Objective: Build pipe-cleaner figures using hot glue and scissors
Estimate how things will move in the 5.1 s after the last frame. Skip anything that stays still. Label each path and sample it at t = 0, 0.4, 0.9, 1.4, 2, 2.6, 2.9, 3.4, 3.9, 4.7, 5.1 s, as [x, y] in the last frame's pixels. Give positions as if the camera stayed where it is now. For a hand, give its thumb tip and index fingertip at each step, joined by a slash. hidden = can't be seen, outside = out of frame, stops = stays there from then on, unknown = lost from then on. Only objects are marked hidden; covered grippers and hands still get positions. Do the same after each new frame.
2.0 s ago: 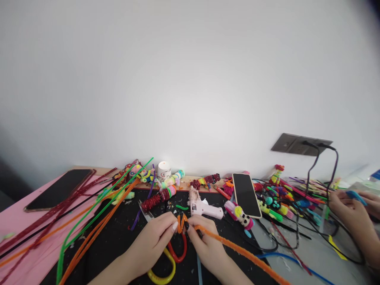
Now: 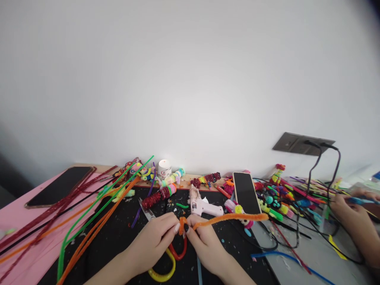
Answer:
orange pipe cleaner: [218, 219] [223, 229] [221, 225] [222, 229] [223, 229] [223, 228] [223, 227] [220, 218] [218, 226] [221, 242] [215, 244]

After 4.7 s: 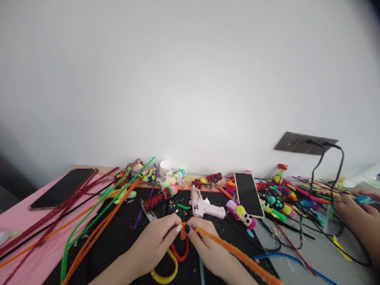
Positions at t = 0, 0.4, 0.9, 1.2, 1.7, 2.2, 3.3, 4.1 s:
orange pipe cleaner: [223, 244] [218, 246] [217, 235] [218, 238] [220, 238] [220, 239] [219, 244] [219, 243]

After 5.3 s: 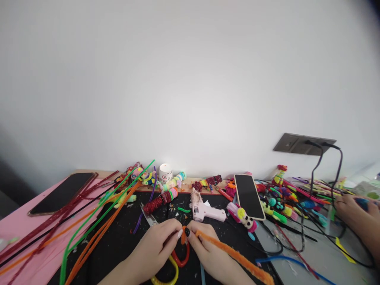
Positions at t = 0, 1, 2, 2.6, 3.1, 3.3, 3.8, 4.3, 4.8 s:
orange pipe cleaner: [221, 245] [221, 245] [221, 237] [229, 233] [215, 214] [219, 232] [202, 248] [201, 248] [185, 227]
left hand: [180, 232]/[180, 242] [180, 231]/[181, 242] [181, 231]/[182, 244] [179, 229]/[181, 239] [177, 220]/[178, 221] [178, 223]/[178, 217] [180, 226]/[179, 219] [180, 228]/[180, 217] [180, 231]/[181, 216]
right hand: [189, 230]/[189, 245] [190, 231]/[191, 245] [190, 229]/[192, 244] [190, 228]/[187, 237] [194, 225]/[191, 232] [195, 224]/[189, 227] [192, 227]/[185, 231] stops

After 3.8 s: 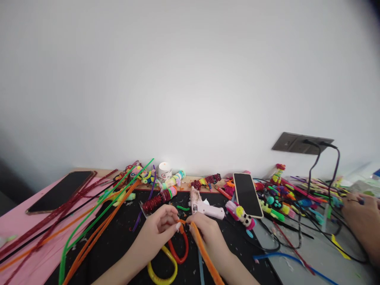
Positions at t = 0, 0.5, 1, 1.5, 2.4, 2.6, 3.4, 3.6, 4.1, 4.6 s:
orange pipe cleaner: [201, 245] [200, 245] [184, 225] [165, 223] [179, 211] [182, 207] [189, 209] [192, 204] [189, 204] [164, 243]
left hand: [179, 224]/[178, 217] [179, 226]/[179, 215] [180, 228]/[180, 214] [180, 232]/[182, 215] [173, 210]/[165, 208] [175, 212]/[167, 209] [177, 216]/[177, 222] [181, 224]/[183, 229] [176, 213]/[175, 220] [181, 227]/[181, 229]
right hand: [191, 225]/[184, 228] [189, 226]/[183, 230] [191, 226]/[185, 229] [192, 224]/[188, 230] [194, 222]/[189, 226] [195, 221]/[190, 226] [196, 218]/[192, 223] [197, 217]/[193, 221] [197, 218]/[192, 223] [191, 225]/[183, 225]

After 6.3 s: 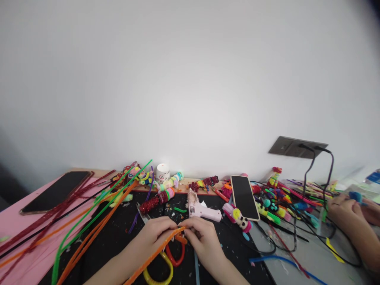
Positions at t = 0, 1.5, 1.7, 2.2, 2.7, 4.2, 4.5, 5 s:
orange pipe cleaner: [160, 249] [161, 249] [167, 249] [147, 238] [143, 233] [151, 238] [149, 238] [148, 239]
left hand: [179, 230]/[180, 238] [178, 235]/[182, 240] [176, 232]/[181, 239] [169, 216]/[170, 225] [162, 208]/[165, 213] [163, 218]/[170, 216] [162, 217]/[170, 215] [161, 217]/[167, 217]
right hand: [186, 229]/[178, 228] [186, 230]/[178, 227] [187, 231]/[178, 223] [208, 219]/[202, 197] [205, 212]/[202, 200] [194, 223]/[199, 234] stops

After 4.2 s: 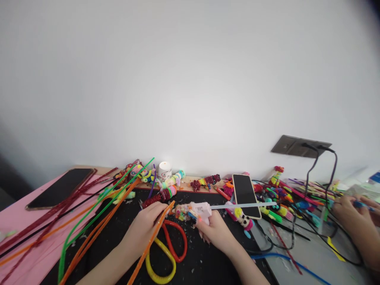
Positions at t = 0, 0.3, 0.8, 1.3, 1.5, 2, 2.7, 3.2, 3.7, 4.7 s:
orange pipe cleaner: [154, 234] [152, 235] [151, 235] [153, 234] [152, 234] [152, 232] [146, 224] [158, 232] [160, 235] [167, 240]
pale pink hot glue gun: [197, 211] [197, 210] [198, 210] [198, 209] [198, 209] [199, 209] [199, 203] [201, 206] stops
left hand: [166, 215]/[173, 214] [165, 215]/[172, 213] [164, 214]/[170, 214] [163, 211]/[170, 210] [163, 212]/[170, 211] [163, 210]/[169, 209] [171, 209]/[171, 218] [179, 219]/[177, 232] [180, 219]/[179, 231] [182, 227]/[181, 238]
right hand: [197, 221]/[201, 232] [197, 220]/[201, 232] [197, 219]/[202, 232] [198, 218]/[202, 231] [198, 219]/[202, 231] [200, 216]/[198, 219] [197, 221]/[192, 218] [190, 222]/[184, 228] [191, 222]/[181, 224] [188, 224]/[188, 238]

